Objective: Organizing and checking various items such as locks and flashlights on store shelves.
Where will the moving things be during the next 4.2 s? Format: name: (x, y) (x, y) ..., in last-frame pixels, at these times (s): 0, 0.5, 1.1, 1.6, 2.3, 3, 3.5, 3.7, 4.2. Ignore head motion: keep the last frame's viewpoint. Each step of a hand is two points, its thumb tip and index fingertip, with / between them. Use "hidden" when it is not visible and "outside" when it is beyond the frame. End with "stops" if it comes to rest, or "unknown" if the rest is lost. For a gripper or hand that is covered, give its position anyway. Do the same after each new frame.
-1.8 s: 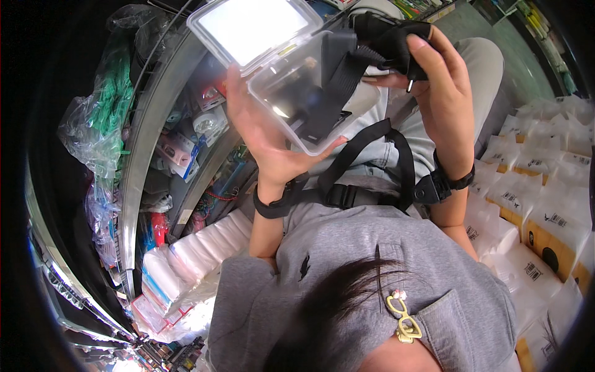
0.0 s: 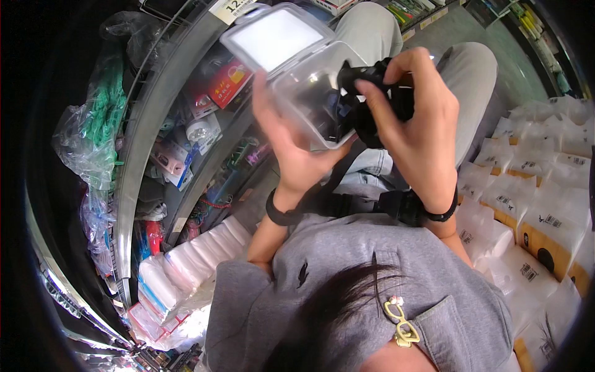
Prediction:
clear plastic hinged box with blue label: (309, 84) (323, 89) (327, 90) (333, 78) (367, 61) (367, 69) (363, 70) (367, 72) (372, 72)
black headlamp with straps: (372, 104) (364, 102) (367, 105) (361, 97) (365, 60) (367, 77) (369, 85) (374, 84) (370, 91)
left hand: (359, 134)/(263, 68) (383, 146)/(286, 71) (378, 148)/(287, 80) (359, 128)/(289, 44) (373, 115)/(333, 39) (370, 123)/(334, 36) (375, 129)/(330, 36) (371, 132)/(347, 57) (375, 138)/(359, 75)
right hand: (369, 86)/(396, 74) (376, 76)/(399, 71) (374, 81)/(389, 72) (372, 115)/(376, 52) (389, 84)/(372, 16) (383, 120)/(374, 87) (396, 103)/(400, 92) (401, 100)/(409, 80) (385, 104)/(374, 64)

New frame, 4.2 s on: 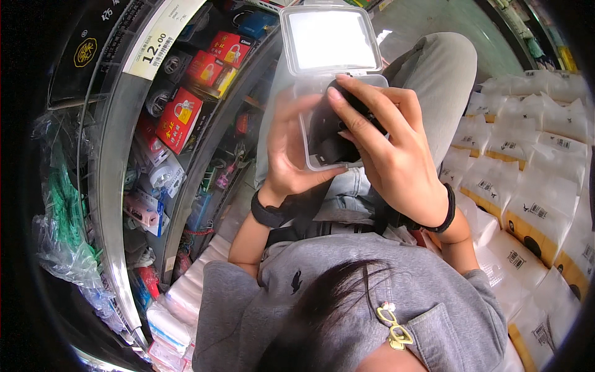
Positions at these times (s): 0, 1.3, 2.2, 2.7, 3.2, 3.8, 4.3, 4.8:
clear plastic hinged box with blue label: (335, 98) (349, 102) (320, 108) (331, 103) (320, 98) (322, 101) (315, 96) (317, 106)
black headlamp with straps: (335, 126) (352, 132) (333, 121) (322, 115) (323, 124) (342, 126) (319, 123) (325, 130)
left hand: (347, 173)/(320, 106) (339, 181)/(324, 136) (299, 126)/(275, 71) (284, 136)/(287, 65) (318, 165)/(287, 74) (329, 176)/(291, 86) (311, 164)/(265, 70) (329, 169)/(285, 93)
right hand: (354, 135)/(337, 93) (415, 18)/(376, 16) (368, 116)/(351, 79) (388, 65)/(377, 56) (354, 106)/(353, 84) (377, 106)/(391, 105) (372, 137)/(372, 134) (377, 141)/(373, 136)

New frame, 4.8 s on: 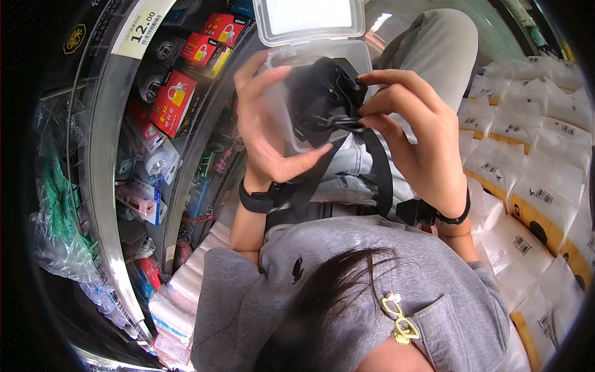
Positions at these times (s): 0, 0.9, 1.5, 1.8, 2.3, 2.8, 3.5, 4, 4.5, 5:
clear plastic hinged box with blue label: (314, 74) (302, 73) (313, 70) (318, 72) (309, 73) (314, 74) (323, 77) (327, 77) (327, 71) (322, 71)
black headlamp with straps: (324, 100) (316, 94) (322, 95) (328, 100) (323, 102) (334, 106) (337, 110) (341, 107) (332, 102) (321, 98)
left hand: (329, 143)/(279, 62) (328, 146)/(269, 61) (322, 141)/(282, 54) (328, 147)/(309, 80) (333, 148)/(297, 77) (339, 153)/(316, 81) (340, 154)/(318, 73) (343, 152)/(305, 63) (322, 147)/(301, 70) (317, 136)/(300, 68)
right hand: (380, 113)/(375, 105) (354, 69)/(330, 46) (347, 64)/(319, 39) (349, 82)/(339, 39) (352, 77)/(356, 60) (375, 85)/(377, 74) (387, 93)/(387, 62) (383, 104)/(390, 101) (377, 103)/(368, 81) (355, 110)/(352, 94)

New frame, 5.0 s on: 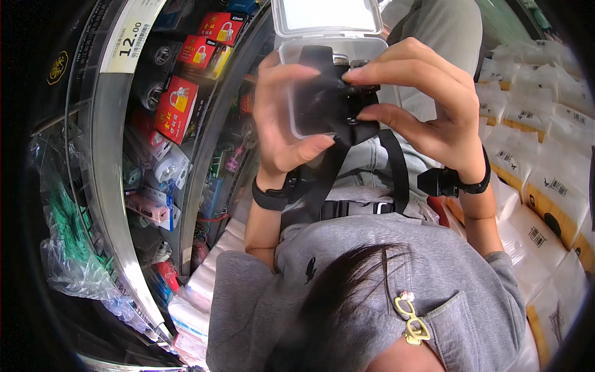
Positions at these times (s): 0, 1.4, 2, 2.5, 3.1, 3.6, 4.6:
clear plastic hinged box with blue label: (332, 67) (322, 73) (317, 57) (321, 70) (328, 70) (327, 68) (320, 63)
black headlamp with straps: (333, 98) (319, 92) (320, 82) (321, 92) (330, 89) (330, 90) (326, 94)
left hand: (331, 139)/(307, 65) (310, 110)/(275, 50) (343, 96)/(268, 26) (341, 106)/(270, 32) (346, 103)/(286, 30) (342, 104)/(282, 31) (325, 103)/(299, 52)
right hand: (371, 108)/(367, 92) (343, 87)/(354, 27) (336, 91)/(347, 36) (369, 103)/(349, 38) (361, 110)/(350, 41) (358, 83)/(348, 45) (377, 39)/(359, 1)

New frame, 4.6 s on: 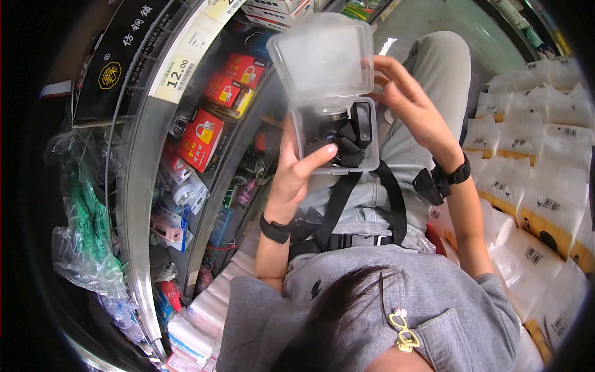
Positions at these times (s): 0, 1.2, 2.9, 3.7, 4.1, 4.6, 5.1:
clear plastic hinged box with blue label: (330, 112) (319, 124) (328, 123) (323, 131) (321, 130) (333, 119) (340, 133)
left hand: (334, 146)/(313, 100) (270, 122)/(294, 106) (329, 148)/(306, 104) (313, 139)/(315, 111) (336, 144)/(322, 103) (362, 158)/(273, 91) (352, 161)/(282, 94)
right hand: (376, 92)/(362, 57) (354, 153)/(357, 77) (355, 127)/(358, 76) (342, 145)/(339, 108) (342, 148)/(338, 113) (354, 137)/(366, 94) (368, 154)/(376, 100)

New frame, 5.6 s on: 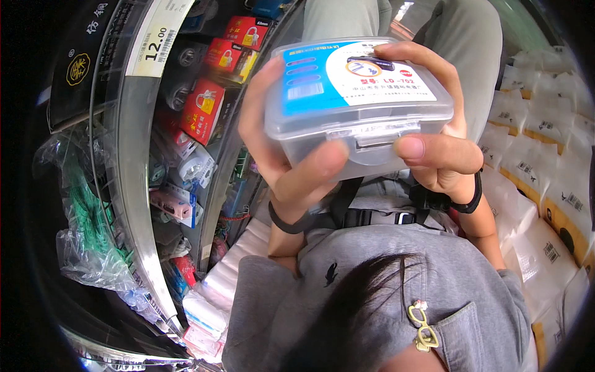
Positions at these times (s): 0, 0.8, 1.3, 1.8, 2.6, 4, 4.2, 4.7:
clear plastic hinged box with blue label: (358, 107) (361, 114) (362, 105) (354, 98) (349, 98) (265, 122) (260, 152) (225, 204)
left hand: (363, 160)/(262, 88) (363, 174)/(304, 60) (386, 169)/(376, 138) (339, 137)/(269, 51) (362, 139)/(278, 55) (269, 168)/(223, 87) (260, 190)/(237, 119) (233, 220)/(202, 200)
right hand: (391, 163)/(396, 140) (396, 178)/(444, 55) (375, 141)/(420, 62) (356, 124)/(387, 74) (370, 126)/(394, 71) (302, 155)/(273, 73) (293, 171)/(256, 125) (248, 213)/(209, 178)

